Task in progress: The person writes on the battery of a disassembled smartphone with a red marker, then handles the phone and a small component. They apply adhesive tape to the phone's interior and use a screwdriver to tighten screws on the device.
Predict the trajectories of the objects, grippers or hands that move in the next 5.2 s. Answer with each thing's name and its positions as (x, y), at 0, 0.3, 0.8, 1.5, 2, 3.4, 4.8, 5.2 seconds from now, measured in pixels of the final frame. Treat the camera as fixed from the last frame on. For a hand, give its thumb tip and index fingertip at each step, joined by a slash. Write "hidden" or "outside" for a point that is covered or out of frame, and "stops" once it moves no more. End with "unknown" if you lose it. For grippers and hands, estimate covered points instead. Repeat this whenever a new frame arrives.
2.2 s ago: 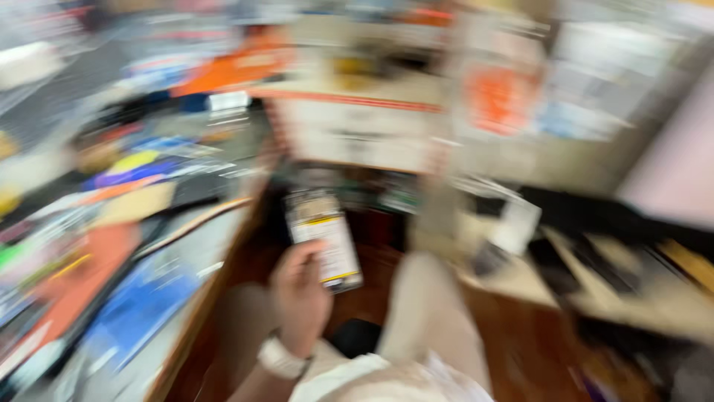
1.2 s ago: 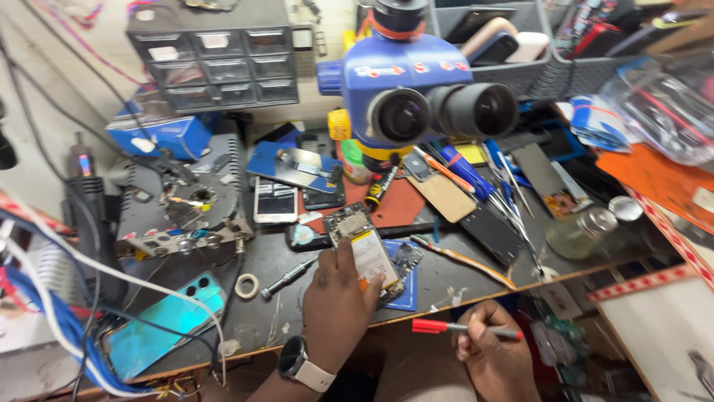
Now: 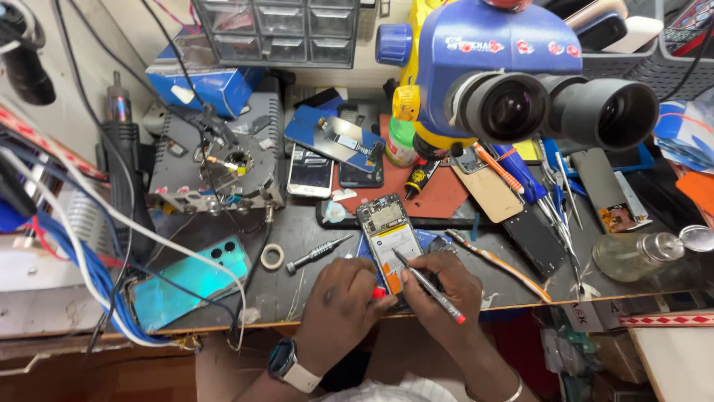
red marker pen: (430, 287) (432, 284) (427, 284) (434, 283) (449, 273) stops
red marker cap: (379, 293) (381, 308) stops
left hand: (392, 303)/(371, 287) (385, 309)/(370, 296) (382, 312)/(370, 301) (384, 311)/(370, 300) (389, 313)/(367, 302) stops
right hand: (410, 273)/(419, 267) (407, 271)/(416, 265) (403, 272)/(411, 268) (407, 271)/(414, 265) (419, 263)/(424, 258) stops

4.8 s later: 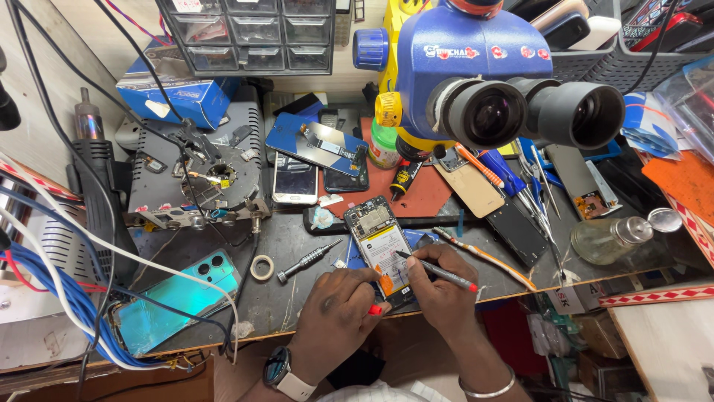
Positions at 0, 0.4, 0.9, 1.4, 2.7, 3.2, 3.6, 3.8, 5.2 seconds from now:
disassembled smartphone with battery: (383, 248) (383, 249) (383, 249) (383, 250) (389, 259) (392, 261) (390, 254) (386, 254) (369, 270)
red marker pen: (438, 271) (442, 270) (443, 270) (446, 269) (476, 311) (500, 219) (514, 161) stops
red marker cap: (375, 309) (376, 310) (375, 310) (375, 310) hidden hidden (509, 147) stops
phone back frame with camera rings: (460, 172) (460, 172) (460, 172) (460, 172) (460, 172) (460, 172) (460, 172) (460, 172) (476, 175)
orange and white toothbrush: (479, 165) (479, 165) (479, 165) (479, 165) (479, 165) (479, 165) (479, 165) (479, 165) (465, 170)
left hand: (386, 310)/(364, 303) (386, 311)/(363, 304) (385, 310)/(363, 303) (386, 311)/(363, 306) (390, 303)/(374, 274) (391, 276)/(349, 241) (389, 267)/(360, 244) (383, 260)/(371, 246) (367, 275)/(342, 231)
right hand: (410, 261)/(419, 256) (414, 259)/(422, 255) (416, 257)/(422, 255) (419, 256)/(424, 255) (434, 297)/(436, 287) (435, 284)/(461, 240) (404, 297)/(425, 249) (432, 257)/(446, 233) (521, 152)/(518, 151)

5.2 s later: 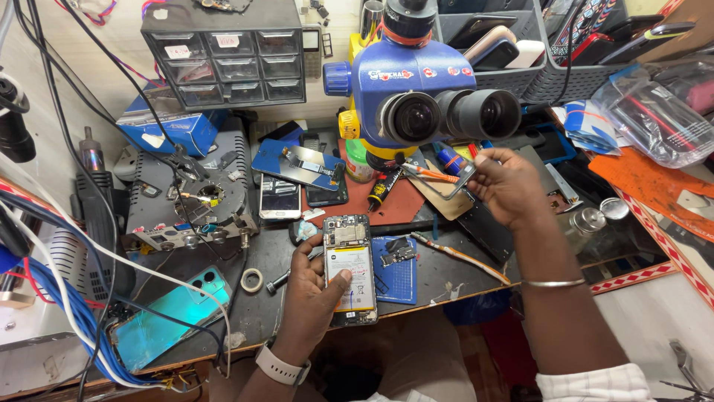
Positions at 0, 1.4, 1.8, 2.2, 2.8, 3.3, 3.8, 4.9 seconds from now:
phone back frame with camera rings: (444, 179) (426, 229) (347, 265) (351, 264) (349, 262) (352, 263) (352, 268) (351, 279)
orange and white toothbrush: (433, 174) (451, 203) stops
left hand: (348, 273)/(324, 236) (341, 272)/(322, 235) (318, 260)/(325, 236) (318, 259)/(326, 238) (320, 255)/(331, 241) (320, 257)/(329, 238) (326, 258)/(331, 240) (331, 262)/(330, 242)
right hand: (478, 153)/(476, 153) (475, 273)/(467, 251) (384, 299)/(381, 281) (389, 299)/(386, 281) (378, 291)/(380, 275) (381, 296)/(381, 279) (381, 301)/(382, 285) (350, 261)/(352, 246)

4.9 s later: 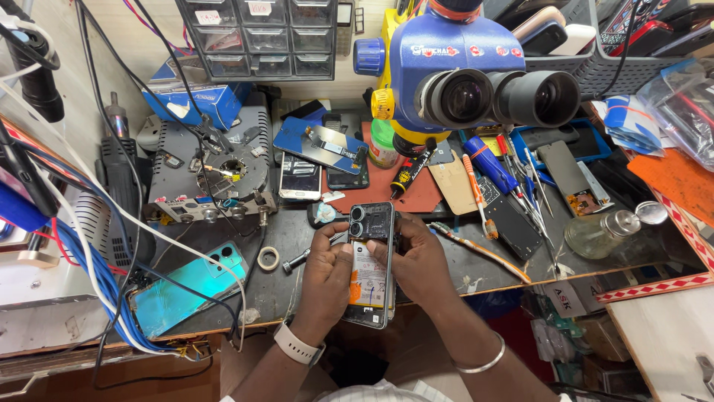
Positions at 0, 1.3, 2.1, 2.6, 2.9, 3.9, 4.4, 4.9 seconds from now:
disassembled smartphone with battery: (368, 266) (369, 270) (373, 273) (373, 269) (376, 271) (386, 273) (381, 265) (380, 266)
phone back frame with camera rings: (369, 265) (369, 269) (375, 274) (373, 269) (377, 271) (388, 276) (381, 264) (380, 265)
left hand: (351, 247)/(351, 226) (352, 244)/(350, 236) (360, 250)/(353, 244) (357, 245)/(351, 243) (361, 246)/(354, 244) (370, 253)/(361, 252) (362, 242)/(351, 243) (357, 238)/(360, 234)
right hand: (370, 247)/(373, 232) (370, 261)/(378, 240) (378, 252)/(382, 229) (372, 252)/(378, 229) (372, 249)/(375, 231) (387, 236)/(381, 233) (386, 238)/(378, 226) (389, 231)/(378, 233)

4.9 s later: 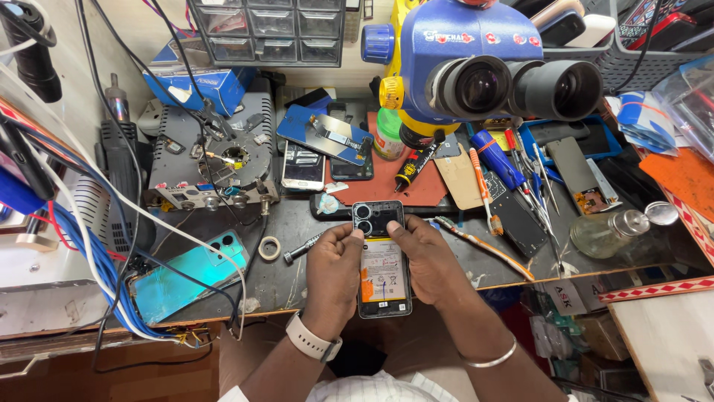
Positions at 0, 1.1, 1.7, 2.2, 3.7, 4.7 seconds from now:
disassembled smartphone with battery: (382, 260) (393, 266) (405, 259) (396, 264) (399, 235) (393, 231)
phone back frame with camera rings: (382, 259) (393, 265) (405, 258) (396, 263) (402, 237) (394, 231)
left hand: (359, 232)/(362, 227) (377, 221)/(383, 238) (373, 229)/(412, 249) (389, 233)/(409, 256) (357, 230)/(367, 236) (342, 244)/(350, 247)
right hand: (392, 225)/(380, 226) (398, 201)/(397, 214) (411, 189)/(408, 193) (420, 204)/(413, 208) (426, 188)/(423, 193) (429, 197)/(423, 204)

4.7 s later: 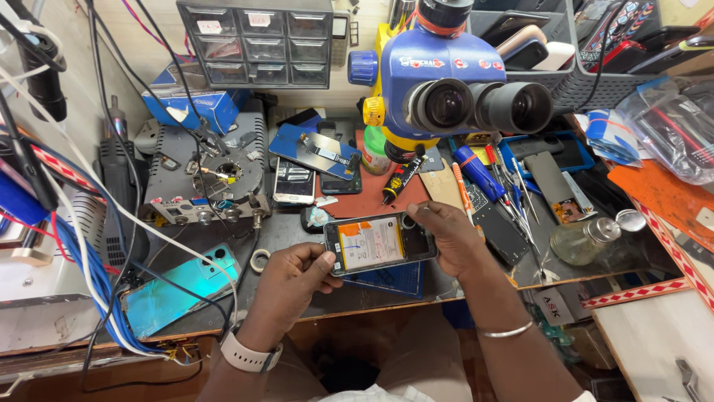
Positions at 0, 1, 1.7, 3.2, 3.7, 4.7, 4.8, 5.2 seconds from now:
disassembled smartphone with battery: (380, 242) (375, 235) (380, 235) (379, 240) (379, 252) (368, 261) stops
phone back frame with camera rings: (382, 242) (376, 237) (380, 239) (379, 232) (376, 239) (369, 253) (366, 252) (365, 248)
left hand: (331, 255)/(340, 258) (324, 243)/(332, 243) (350, 252)/(351, 235) (363, 248)/(356, 234) (357, 259)/(370, 255) (361, 261)/(344, 240) stops
right hand: (413, 209)/(408, 216) (408, 214)/(407, 218) (408, 234)/(403, 209) (390, 244)/(400, 216) (394, 252)/(387, 238) (397, 263)/(391, 254) stops

